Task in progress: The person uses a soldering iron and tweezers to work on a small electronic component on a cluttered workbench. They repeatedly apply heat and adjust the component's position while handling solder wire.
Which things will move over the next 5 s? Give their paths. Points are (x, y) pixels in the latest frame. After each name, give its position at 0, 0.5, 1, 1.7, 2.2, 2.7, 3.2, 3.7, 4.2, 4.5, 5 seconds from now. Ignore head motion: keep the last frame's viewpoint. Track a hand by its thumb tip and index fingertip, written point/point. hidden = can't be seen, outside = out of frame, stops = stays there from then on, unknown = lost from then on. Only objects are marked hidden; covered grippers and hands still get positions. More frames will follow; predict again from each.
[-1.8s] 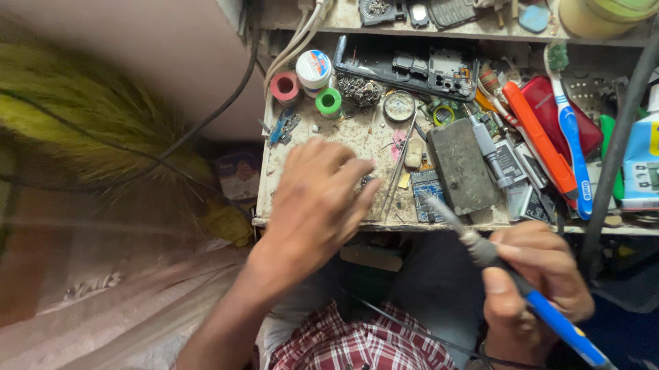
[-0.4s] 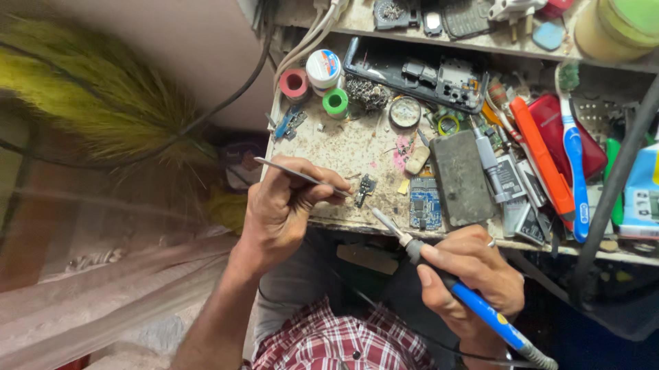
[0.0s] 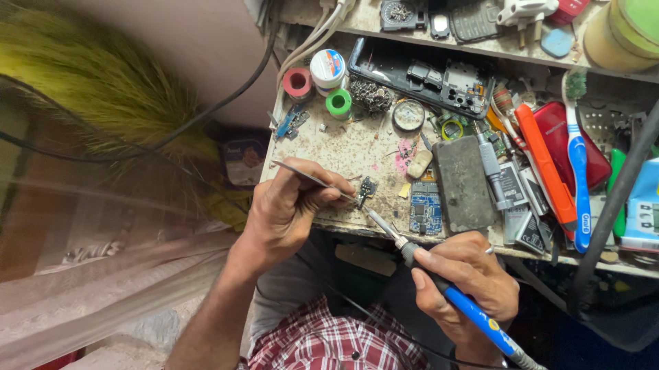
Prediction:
right hand: (411, 270)/(423, 252) (410, 270)/(421, 252) (411, 268)/(420, 252) (413, 263)/(422, 247) (419, 266)/(429, 248) (419, 266)/(430, 249) (415, 261)/(425, 246) (430, 267)/(441, 252) (426, 276)/(436, 262) stops

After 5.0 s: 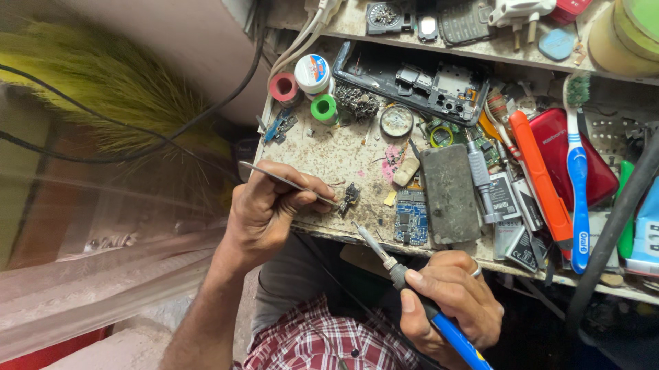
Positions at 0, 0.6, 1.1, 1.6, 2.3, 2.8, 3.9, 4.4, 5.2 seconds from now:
blue soldering iron: (426, 307) (427, 306) (427, 303) (425, 290) (422, 286) (396, 290) (423, 275) (425, 277) (429, 274)
metal tweezers: (288, 183) (293, 183) (294, 184) (295, 183) (294, 187) (299, 194) (306, 193) stops
left hand: (309, 191)/(301, 181) (314, 192)/(307, 183) (313, 192)/(308, 183) (314, 193)/(307, 184) (315, 195)/(305, 189) (313, 211)/(300, 198) (323, 208)/(310, 195) (323, 205)/(312, 192) (323, 203)/(313, 190)
right hand: (405, 287)/(414, 271) (406, 286)/(414, 270) (404, 281)/(413, 269) (403, 270)/(410, 254) (397, 269)/(403, 250) (383, 273)/(393, 259) (398, 253)/(406, 242) (401, 254)/(409, 243) (403, 251)/(409, 236)

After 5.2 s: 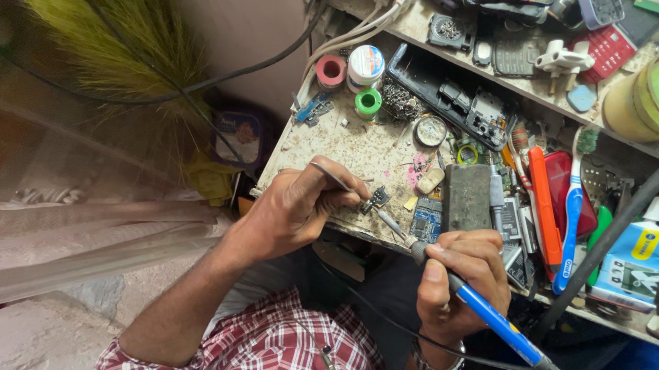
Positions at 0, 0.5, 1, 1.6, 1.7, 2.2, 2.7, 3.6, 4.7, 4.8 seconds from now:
blue soldering iron: (454, 284) (448, 288) (446, 287) (446, 287) (447, 288) (463, 300) (448, 296) (446, 292) (441, 291) (440, 290)
metal tweezers: (339, 182) (338, 179) (337, 179) (336, 176) (336, 175) (335, 171) (337, 165) stops
left hand: (348, 197)/(349, 183) (345, 197)/(349, 178) (342, 193)/(346, 176) (338, 192)/(346, 174) (339, 190)/(347, 174) (349, 184)/(350, 174) (353, 178)/(352, 167) stops
right hand: (431, 259)/(436, 244) (426, 264)/(432, 253) (424, 264)/(429, 250) (423, 261)/(428, 249) (426, 261)/(429, 248) (442, 283)/(451, 259) (428, 263)/(435, 257) (424, 260)/(433, 254) (419, 259)/(428, 253) (419, 259)/(427, 253)

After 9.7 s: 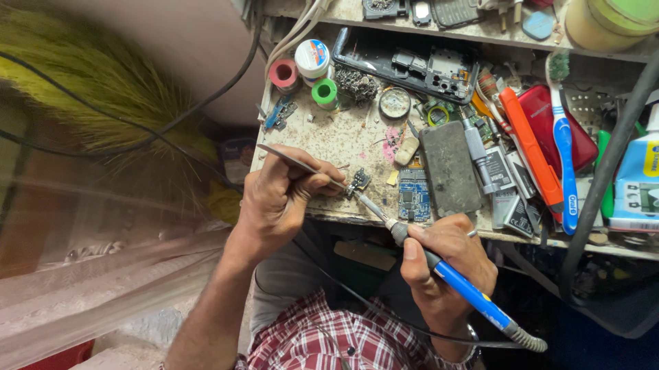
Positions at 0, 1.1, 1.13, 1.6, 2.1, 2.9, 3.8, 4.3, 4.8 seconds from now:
blue soldering iron: (437, 265) (440, 265) (440, 265) (437, 264) (443, 261) (441, 270) (450, 275) (462, 275) (476, 263)
metal tweezers: (303, 166) (305, 167) (305, 167) (306, 167) (307, 167) (306, 165) (303, 166) (276, 175) (356, 192)
left hand: (323, 174)/(319, 166) (326, 175)/(320, 166) (325, 175)/(320, 166) (326, 176)/(320, 167) (326, 175)/(322, 167) (326, 174)/(321, 165) (322, 172)/(320, 165) (307, 183)/(299, 171) (351, 203)/(358, 185)
right hand: (407, 238)/(416, 230) (411, 236)/(419, 230) (411, 236)/(419, 229) (407, 235)/(417, 230) (412, 233)/(421, 227) (411, 246)/(421, 232) (418, 247)/(430, 238) (433, 248)/(444, 237) (459, 248)/(474, 231)

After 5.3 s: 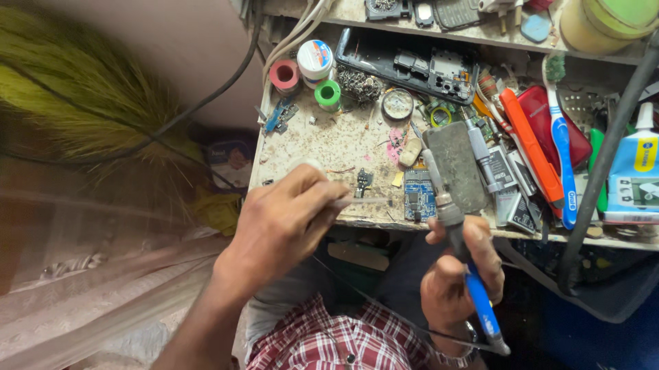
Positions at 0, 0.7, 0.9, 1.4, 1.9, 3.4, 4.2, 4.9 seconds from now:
blue soldering iron: (464, 253) (457, 267) (442, 273) (472, 258) (456, 255) (449, 268) (448, 266) (492, 286)
metal tweezers: (352, 201) (396, 259) (392, 259) (412, 223) (400, 223) (398, 230) (397, 229) (432, 229)
left hand: (344, 205)/(346, 191) (348, 257)/(365, 237) (348, 254)/(367, 230) (352, 204)/(356, 151) (352, 200)/(349, 143) (352, 204)/(335, 137) (352, 204)/(334, 135) (360, 215)/(333, 152)
right hand: (453, 247)/(473, 226) (406, 268)/(447, 254) (400, 276)/(425, 267) (432, 248)/(451, 249) (418, 248)/(435, 241) (409, 257)/(425, 254) (408, 254)/(424, 253) (448, 265)/(472, 276)

